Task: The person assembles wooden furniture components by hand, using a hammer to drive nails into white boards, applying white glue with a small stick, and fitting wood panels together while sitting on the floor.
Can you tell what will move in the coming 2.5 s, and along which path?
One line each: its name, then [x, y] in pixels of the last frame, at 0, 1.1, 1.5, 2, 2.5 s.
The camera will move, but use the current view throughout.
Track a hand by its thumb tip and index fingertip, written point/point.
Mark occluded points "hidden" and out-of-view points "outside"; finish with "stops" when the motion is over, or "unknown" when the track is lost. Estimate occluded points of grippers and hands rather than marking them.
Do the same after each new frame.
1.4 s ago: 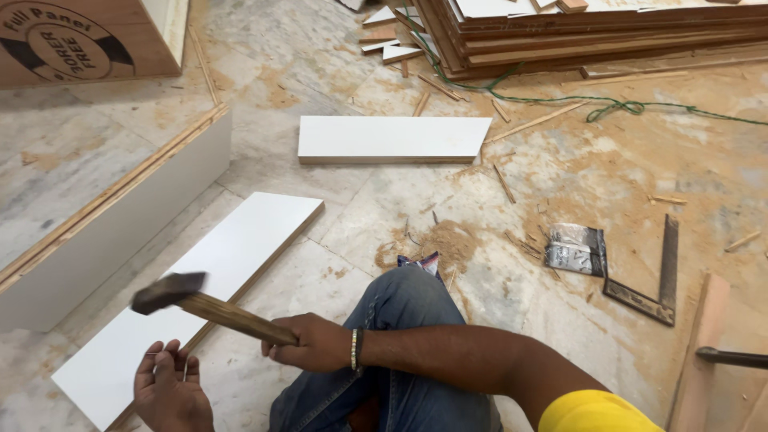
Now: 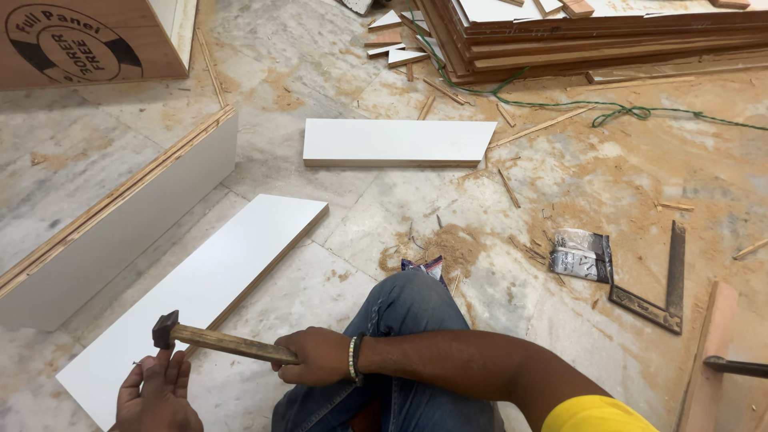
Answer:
wooden-handled hammer: [220, 342] [279, 350] [215, 390] [214, 386] [219, 394]
left hand: [146, 364]/[147, 363] [162, 403]/[158, 399] [170, 394]/[166, 394] [171, 393]/[168, 392] [177, 394]/[171, 392]
right hand: [284, 376]/[282, 370] [311, 380]/[309, 380] [249, 422]/[246, 417] [249, 415]/[247, 409] [259, 417]/[259, 411]

